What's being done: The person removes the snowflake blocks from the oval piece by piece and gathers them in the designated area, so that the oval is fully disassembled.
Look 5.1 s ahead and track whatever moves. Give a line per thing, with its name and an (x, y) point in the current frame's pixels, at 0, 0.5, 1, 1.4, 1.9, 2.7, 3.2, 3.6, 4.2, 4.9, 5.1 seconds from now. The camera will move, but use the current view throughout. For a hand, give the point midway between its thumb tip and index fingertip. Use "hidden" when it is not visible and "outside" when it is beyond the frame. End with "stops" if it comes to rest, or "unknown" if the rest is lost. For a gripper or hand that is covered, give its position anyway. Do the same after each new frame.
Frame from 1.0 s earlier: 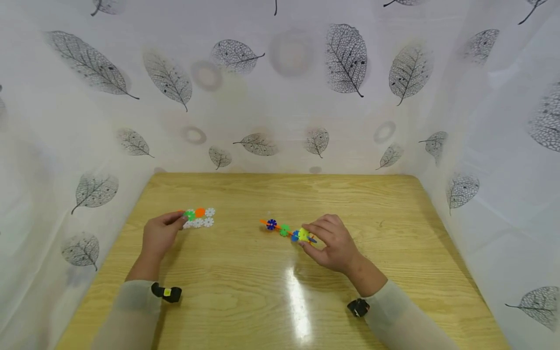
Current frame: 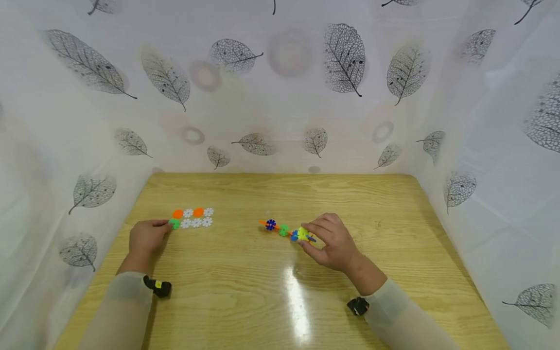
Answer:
yellow snowflake block: (303, 233) (302, 233) (302, 234) (301, 234) (301, 233) (297, 236) (296, 236) (294, 236) (295, 236) (289, 234) (288, 233)
blue snowflake block: (312, 238) (311, 238) (311, 238) (310, 239) (309, 239) (307, 241) (305, 242) (304, 242) (302, 242) (298, 239) (296, 239)
multicolored chain of snowflake blocks: (283, 230) (284, 230) (284, 231) (282, 230) (282, 231) (282, 231) (282, 231) (285, 232) (289, 239) stops
left hand: (169, 224) (168, 226) (169, 225) (185, 216) (214, 215) (246, 220) (271, 227) (286, 237) (289, 239) (284, 234) (282, 233)

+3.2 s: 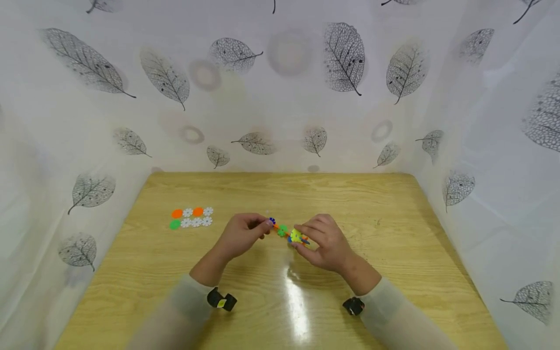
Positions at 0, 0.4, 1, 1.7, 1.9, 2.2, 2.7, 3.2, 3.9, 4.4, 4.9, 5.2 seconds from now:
yellow snowflake block: (296, 235) (294, 235) (295, 235) (289, 233) (287, 233) (264, 217) (247, 219) (230, 221) (217, 228) (207, 230) stops
multicolored chain of snowflake blocks: (282, 230) (285, 231) (289, 238) (292, 240) (292, 240) (282, 230) stops
left hand: (271, 226) (286, 236) (289, 238) (284, 234) (282, 232) (261, 217) (245, 217) (227, 219) (213, 225) (203, 227) stops

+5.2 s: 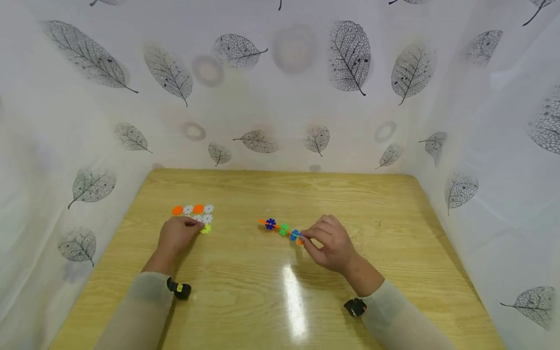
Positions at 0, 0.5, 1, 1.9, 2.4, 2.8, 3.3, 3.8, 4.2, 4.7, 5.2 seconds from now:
blue snowflake block: (303, 236) (303, 237) (301, 236) (297, 233) (294, 235) (294, 236) (292, 236) (292, 234) (291, 232) (275, 218) (256, 217)
multicolored chain of snowflake blocks: (283, 229) (284, 230) (283, 230) (282, 229) (283, 232) (283, 232) (288, 240) (289, 240) (281, 241) stops
left hand: (199, 226) (204, 226) (229, 225) (276, 234) (292, 236) (291, 237) (289, 234) (288, 233) (286, 231) (272, 218) (250, 216)

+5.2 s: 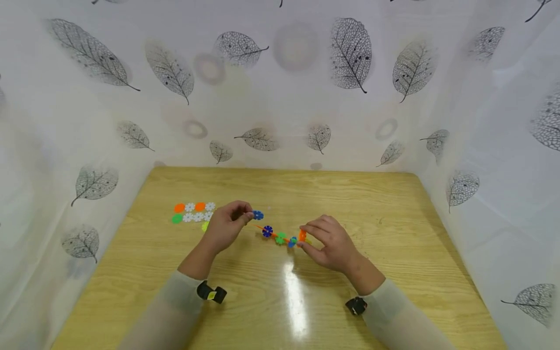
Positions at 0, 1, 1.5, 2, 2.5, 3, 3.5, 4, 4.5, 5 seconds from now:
blue snowflake block: (257, 215) (225, 216) (211, 217) (200, 223) (194, 227) stops
left hand: (252, 214) (221, 214) (206, 216) (193, 220) (189, 225) (190, 225) (191, 225) (197, 223) (227, 225) (270, 233)

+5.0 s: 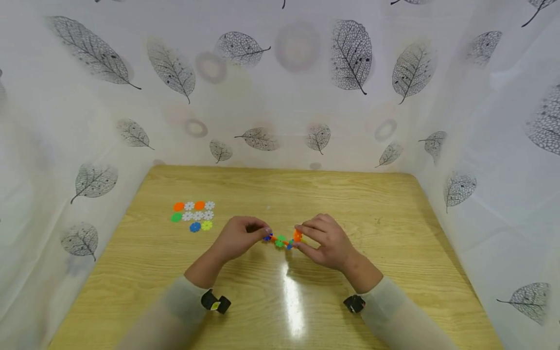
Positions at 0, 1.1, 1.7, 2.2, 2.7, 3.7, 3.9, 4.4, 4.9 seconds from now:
orange snowflake block: (297, 235) (294, 237) (289, 230) (288, 229) (272, 221) (241, 205) (237, 209) (215, 210) (198, 214)
multicolored chain of snowflake blocks: (280, 241) (283, 247) (285, 240) (286, 240) (289, 238) stops
left hand: (270, 232) (289, 239) (284, 233) (283, 232) unknown
right hand: (293, 238) (290, 239) (294, 239) (294, 238) (300, 236) (305, 236) (304, 236) unknown

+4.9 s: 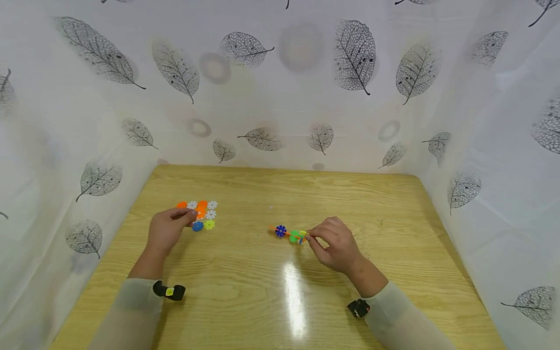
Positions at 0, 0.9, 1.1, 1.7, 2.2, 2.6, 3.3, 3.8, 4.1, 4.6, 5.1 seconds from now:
orange snowflake block: (200, 213) (186, 223) stops
left hand: (194, 212) (179, 225) (178, 227) (181, 228) (180, 230) (182, 223) (204, 209) (230, 209) (249, 214) (274, 225) (292, 233)

